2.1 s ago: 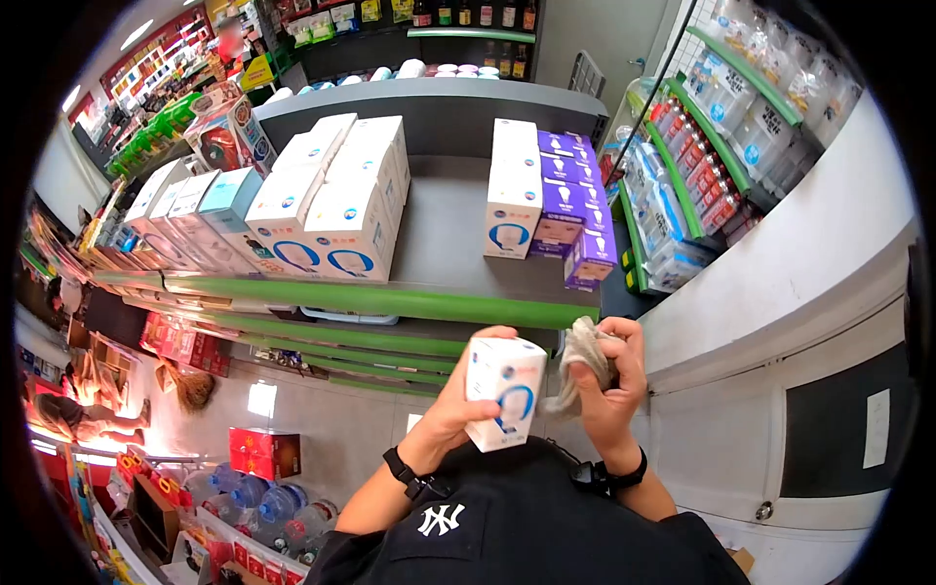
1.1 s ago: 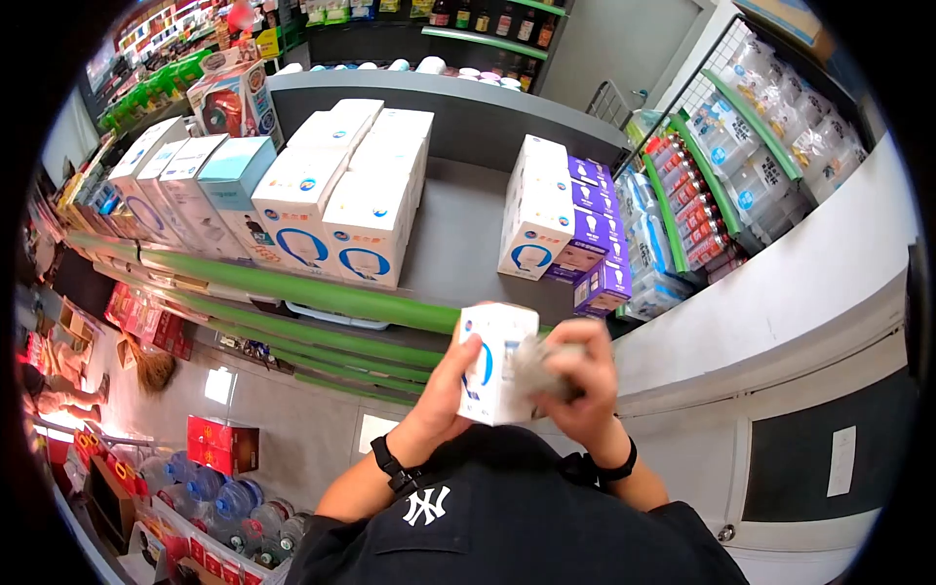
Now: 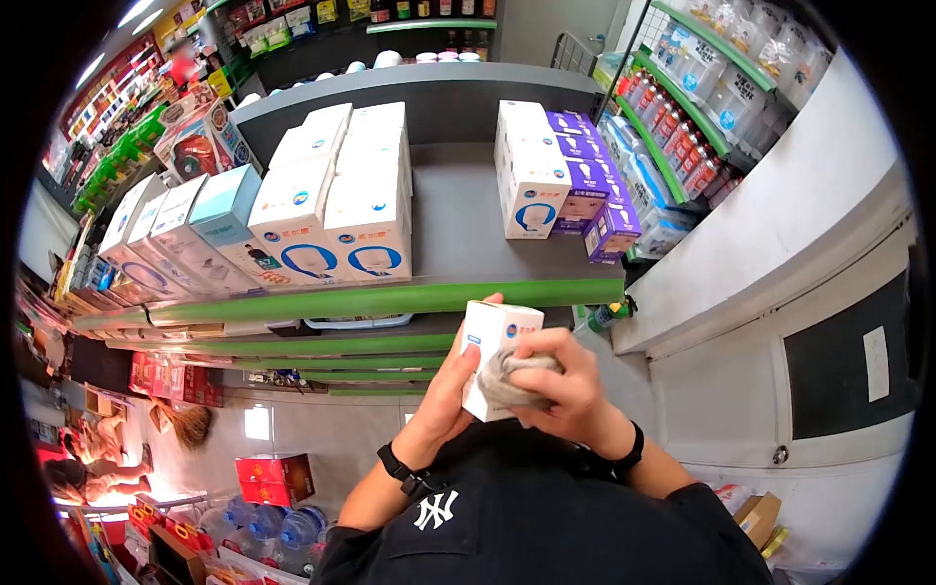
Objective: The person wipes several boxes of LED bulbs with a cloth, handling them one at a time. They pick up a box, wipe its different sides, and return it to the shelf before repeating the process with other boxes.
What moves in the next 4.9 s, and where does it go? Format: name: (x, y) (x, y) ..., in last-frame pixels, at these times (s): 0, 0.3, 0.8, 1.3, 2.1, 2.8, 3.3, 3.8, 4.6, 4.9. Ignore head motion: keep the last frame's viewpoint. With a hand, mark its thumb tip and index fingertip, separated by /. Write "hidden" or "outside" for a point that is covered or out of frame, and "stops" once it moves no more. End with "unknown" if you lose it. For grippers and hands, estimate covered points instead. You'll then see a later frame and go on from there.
white LED bulb box: (497, 355) (497, 368) (493, 334) (505, 354) (484, 360) (523, 356) (488, 198) (474, 119) (481, 130) (482, 130)
beige cloth: (513, 380) (556, 332) (546, 381) (576, 359) (524, 364) (549, 408) (557, 398) (573, 402) stops
left hand: (474, 339)/(496, 302) (484, 347)/(504, 307) (465, 348)/(477, 305) (492, 364)/(486, 318) (492, 379)/(490, 338) (505, 373)/(496, 302) (486, 241)/(453, 175) (463, 149)/(436, 108) (472, 160)/(456, 125) (470, 159)/(454, 126)
right hand: (506, 402)/(512, 378) (531, 337)/(551, 315) (527, 407)/(544, 385) (563, 356)/(587, 340) (509, 373)/(525, 346) (534, 396)/(546, 340) (559, 371)/(554, 350) (577, 377)/(574, 366) (568, 376)/(566, 367) (569, 379)/(566, 370)

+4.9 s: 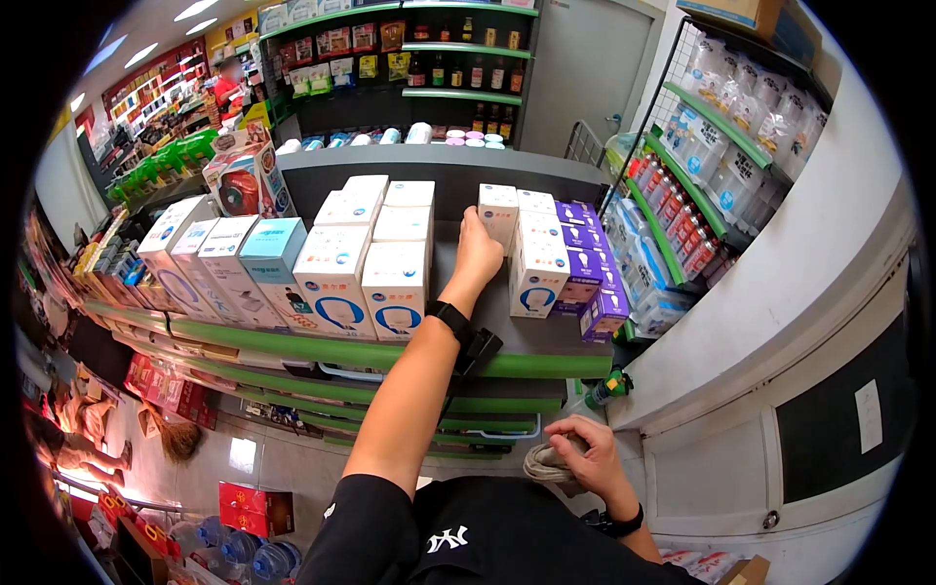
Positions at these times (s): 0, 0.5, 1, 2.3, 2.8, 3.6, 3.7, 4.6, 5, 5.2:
white LED bulb box: (396, 291) (396, 291) (396, 291) (397, 322) (402, 316) (497, 457) (492, 466) (500, 466) (469, 465) (459, 468)
beige cloth: (550, 461) (551, 462) (555, 466) (574, 444) (565, 448) (572, 433) (569, 434) (577, 383) (466, 390) (451, 396)
left hand: (486, 240)/(475, 208) (485, 240)/(474, 208) (484, 240)/(474, 208) (381, 361)/(399, 305) (382, 352)/(405, 290) (453, 417)/(519, 427) (462, 428)/(514, 428) (479, 455)/(509, 413) (422, 459)/(487, 416) (410, 456)/(469, 412)
right hand: (555, 440)/(552, 432) (556, 439)/(555, 431) (559, 444)/(557, 436) (606, 433)/(555, 407) (580, 434)/(549, 414) (607, 405)/(560, 390) (605, 405)/(557, 392) (568, 380)/(574, 357) (526, 359)/(521, 344) (514, 217)/(519, 196)

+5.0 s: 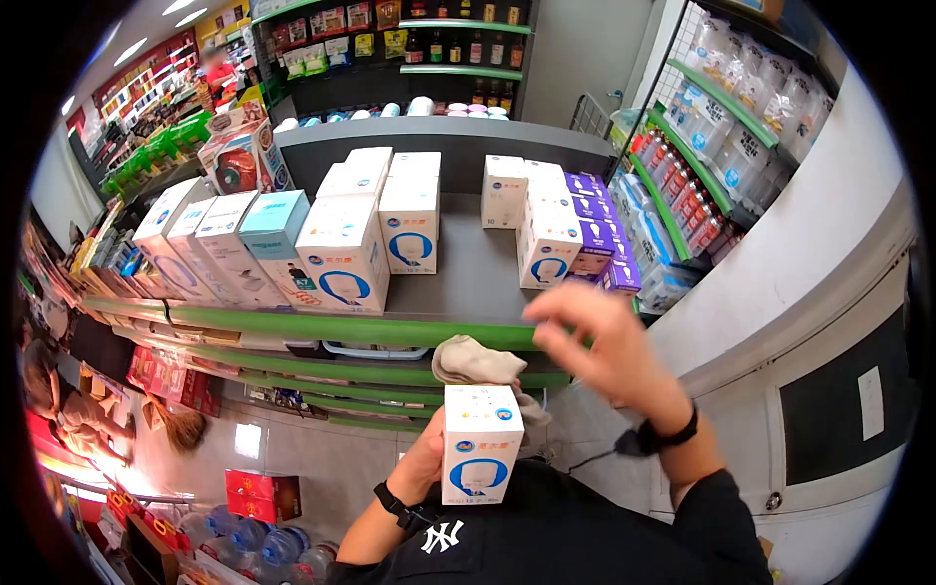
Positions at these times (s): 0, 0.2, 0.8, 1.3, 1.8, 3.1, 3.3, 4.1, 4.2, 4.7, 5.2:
white LED bulb box: (503, 192) (503, 192) (489, 186) (543, 265) (560, 282) stops
white LED bulb box: (481, 443) (471, 446) (478, 448) (491, 449) (495, 445) (484, 469) (495, 469) (485, 446) (471, 441) (458, 430) (468, 380)
beige cloth: (480, 364) (463, 371) (443, 384) (467, 383) (475, 379) (499, 386) (518, 385) (550, 393) (526, 400) (544, 410) (507, 400)
left hand: (437, 438)/(500, 392) (423, 435)/(480, 388) (441, 452)/(472, 397) (468, 442)/(487, 399) (472, 436)/(492, 398) (443, 467)/(515, 418) (473, 454)/(518, 425) (456, 419)/(500, 391) (437, 415)/(484, 389) (419, 384)/(474, 385) (451, 354)/(460, 317)
right hand: (544, 330)/(537, 314) (526, 185)/(530, 164) (499, 185)/(496, 148) (583, 286)/(577, 235) (578, 304)/(577, 263) (524, 396)/(501, 361) (535, 393)/(518, 361) (574, 374)/(558, 354) (554, 392)/(549, 373) (559, 414)/(553, 395) (501, 447)/(509, 423)

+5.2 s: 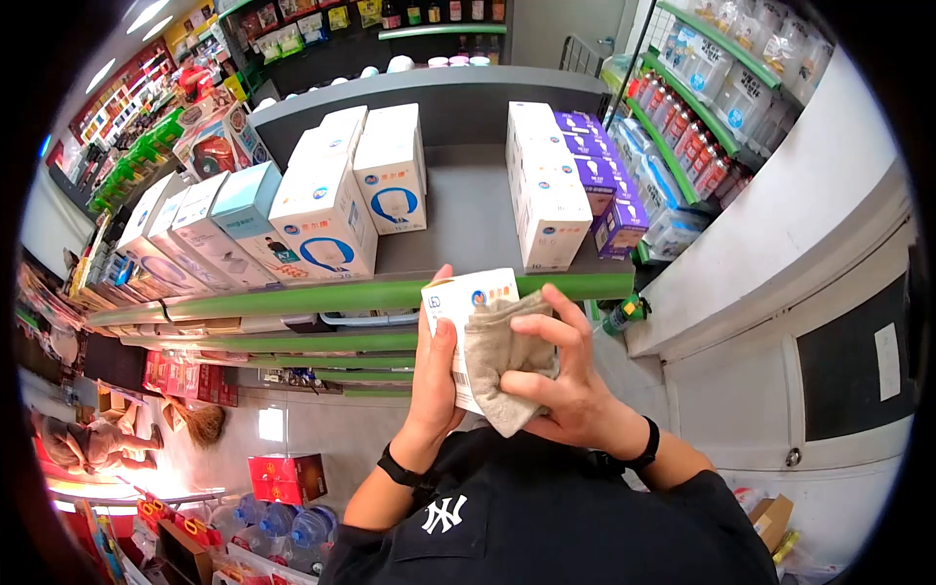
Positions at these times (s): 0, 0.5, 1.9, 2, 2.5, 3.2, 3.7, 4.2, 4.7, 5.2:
white LED bulb box: (468, 339) (484, 358) (516, 393) (517, 394) (487, 344) (510, 386) (496, 383) (486, 355) (516, 394) (522, 384)
beige cloth: (507, 358) (516, 373) (557, 335) (564, 324) (549, 367) (552, 348) (590, 341) (530, 381) (567, 338) (553, 331)
left hand: (440, 312)/(451, 271) (466, 329)/(479, 299) (502, 374)/(506, 326) (509, 375)/(509, 328) (455, 334)/(455, 295) (496, 368)/(505, 316) (460, 353)/(488, 313) (465, 356)/(492, 330) (506, 397)/(507, 333) (507, 405)/(516, 348)
right hand: (505, 410)/(510, 384) (501, 410)/(523, 378) (534, 356)/(556, 334) (544, 341)/(563, 326) (550, 380)/(537, 359) (527, 376)/(550, 352) (593, 318)/(583, 314) (511, 412)/(527, 390) (549, 340)/(565, 322) (545, 356)/(552, 330)

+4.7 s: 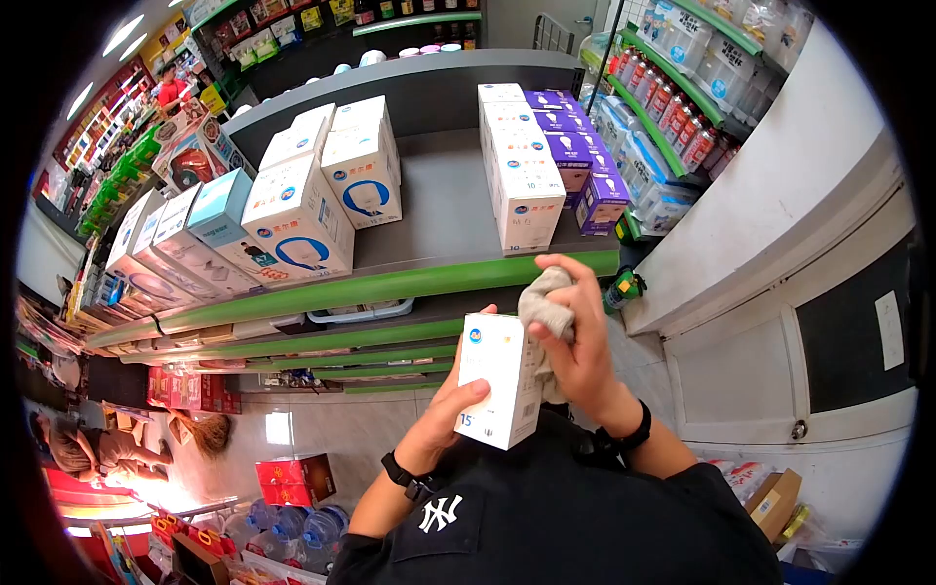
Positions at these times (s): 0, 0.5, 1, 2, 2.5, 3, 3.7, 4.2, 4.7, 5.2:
white LED bulb box: (500, 380) (506, 370) (482, 368) (459, 347) (460, 343) (418, 337) (454, 344) (427, 341) (398, 343) (460, 337)
beige cloth: (546, 319) (528, 313) (498, 325) (505, 335) (516, 325) (552, 347) (513, 341) (485, 378) (527, 378) (539, 374)
left hand: (488, 384)/(489, 318) (493, 392)/(496, 333) (507, 391)/(476, 326) (475, 372)/(462, 331) (474, 372)/(465, 328) (400, 350)/(350, 297) (416, 341)/(445, 312) (390, 345)/(415, 313) (458, 371)/(333, 326) (483, 373)/(411, 290)
right hand: (526, 323)/(543, 303) (521, 339)/(527, 312) (492, 348)/(499, 326) (489, 356)/(499, 328) (500, 338)/(514, 312) (527, 370)/(544, 337) (487, 354)/(509, 329) (466, 399)/(481, 378) (512, 385)/(515, 372) (514, 297)/(485, 295)

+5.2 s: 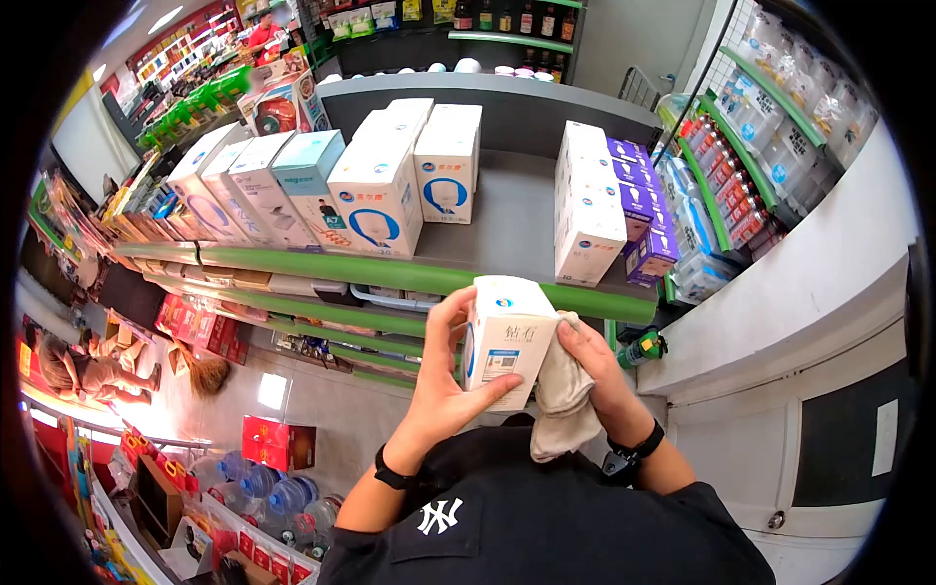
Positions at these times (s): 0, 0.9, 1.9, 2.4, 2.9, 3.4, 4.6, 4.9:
white LED bulb box: (506, 341) (532, 161) (544, 136) stops
white LED bulb box: (445, 175) (445, 175) (445, 175) (445, 175) (445, 175) (445, 175) (464, 440) (446, 383)
beige cloth: (563, 395) (672, 367) (637, 377) (633, 373) (640, 368) (653, 374) (560, 441) (648, 394)
left hand: (517, 379)/(473, 287) (547, 195)/(493, 127) (552, 166)/(519, 129) (549, 168)/(518, 132) (553, 174)/(515, 118) (453, 184)/(467, 154) (438, 381)/(488, 400) (405, 332)/(473, 342)
right hand: (560, 319)/(533, 312) (682, 324)/(664, 331) (660, 330)/(647, 328) (658, 322)/(640, 327) (655, 325)/(642, 323) (689, 337)/(640, 327) (571, 426)/(523, 401) (686, 390)/(605, 349)

